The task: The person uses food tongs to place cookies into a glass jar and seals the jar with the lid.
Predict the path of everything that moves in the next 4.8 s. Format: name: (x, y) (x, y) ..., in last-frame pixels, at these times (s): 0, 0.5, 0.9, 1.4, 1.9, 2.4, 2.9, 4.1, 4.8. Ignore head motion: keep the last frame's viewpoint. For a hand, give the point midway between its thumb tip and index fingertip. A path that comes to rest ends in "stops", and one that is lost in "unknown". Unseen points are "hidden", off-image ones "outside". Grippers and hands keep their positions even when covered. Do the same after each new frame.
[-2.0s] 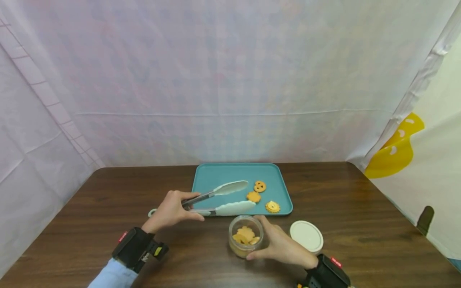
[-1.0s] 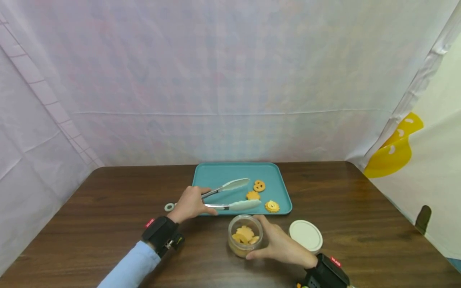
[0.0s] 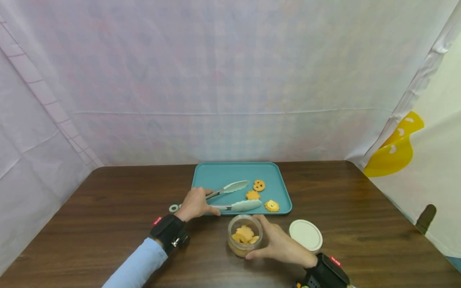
metal tongs with mint tips: (218, 201) (217, 200) (217, 200) (213, 201) (206, 203) (197, 204) (196, 206) (202, 218) (202, 220)
plain flower-shaped cookie: (253, 195) (251, 193) (250, 193) (248, 193) (244, 194) (239, 196) (239, 200) (247, 221) (248, 224)
left hand: (216, 202) (216, 202) (217, 203) (213, 203) (205, 205) (194, 206) (191, 208) (196, 218) (196, 220)

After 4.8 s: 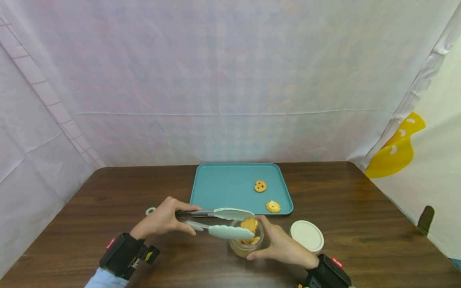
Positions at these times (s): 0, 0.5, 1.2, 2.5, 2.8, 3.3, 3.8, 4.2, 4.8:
metal tongs with mint tips: (204, 220) (204, 222) (206, 221) (215, 197) (219, 197) (223, 196) (225, 192) stops
left hand: (198, 221) (197, 222) (199, 220) (213, 199) (217, 197) (222, 197) stops

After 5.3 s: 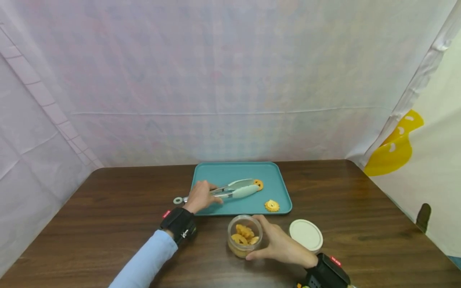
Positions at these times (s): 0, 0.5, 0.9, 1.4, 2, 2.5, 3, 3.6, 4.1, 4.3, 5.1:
metal tongs with mint tips: (220, 193) (219, 193) (226, 190) (227, 191) (220, 192) (208, 196) (198, 200) (197, 205) (201, 211) (201, 213) (203, 217)
pretzel-shaped cookie: (258, 185) (258, 185) (258, 185) (257, 184) (253, 185) (244, 189) (239, 193) (242, 201) (246, 215) (247, 221) (248, 225)
left hand: (220, 194) (218, 194) (225, 193) (226, 193) (219, 195) (205, 198) (195, 201) (192, 206) (195, 211) (195, 214) (197, 217)

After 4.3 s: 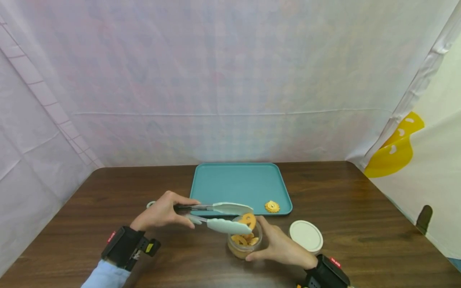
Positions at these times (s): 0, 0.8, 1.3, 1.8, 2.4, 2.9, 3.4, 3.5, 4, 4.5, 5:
metal tongs with mint tips: (202, 214) (204, 217) (204, 219) (203, 219) (208, 199) (219, 197) (228, 198) (228, 198) (231, 199) (235, 199) (237, 199)
pretzel-shaped cookie: (248, 222) (249, 226) (240, 238) stops
left hand: (196, 214) (198, 217) (197, 218) (197, 219) (204, 201) (218, 199) (226, 199) (227, 199) (231, 200) (233, 201) (235, 200)

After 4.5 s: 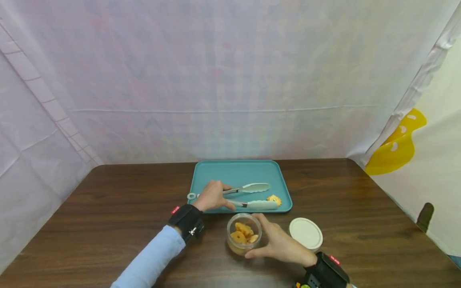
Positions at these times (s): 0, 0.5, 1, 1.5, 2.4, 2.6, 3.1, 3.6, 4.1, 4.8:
metal tongs with mint tips: (235, 197) (237, 197) (237, 197) (230, 194) (203, 200) (198, 199) (196, 205) (199, 212) (201, 215) (201, 216)
pale lion-face cookie: (274, 201) (273, 198) (273, 198) (269, 193) (247, 198) (243, 197) (244, 206) (248, 222) (250, 224) (248, 230)
left hand: (233, 198) (235, 198) (235, 198) (228, 196) (199, 201) (193, 201) (191, 205) (194, 212) (196, 214) (196, 216)

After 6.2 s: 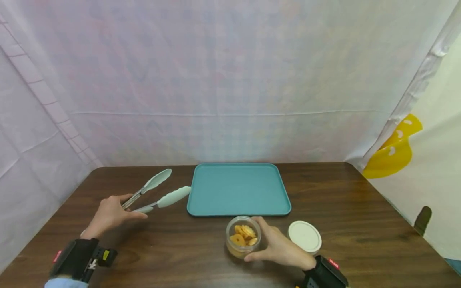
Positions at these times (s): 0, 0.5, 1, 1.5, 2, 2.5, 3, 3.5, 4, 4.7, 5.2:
metal tongs with mint tips: (142, 202) (130, 208) stops
round white jar lid: (305, 236) (305, 236) (305, 236) (305, 236) (305, 236) (305, 236) (305, 236) (305, 236) (302, 234) (269, 221) (245, 231)
left hand: (139, 204) (130, 211) (130, 218) unknown
right hand: (243, 237) (243, 237) (243, 238) (243, 238) (242, 238) (240, 237) (243, 238) (282, 231) (289, 233) (260, 219) (237, 231)

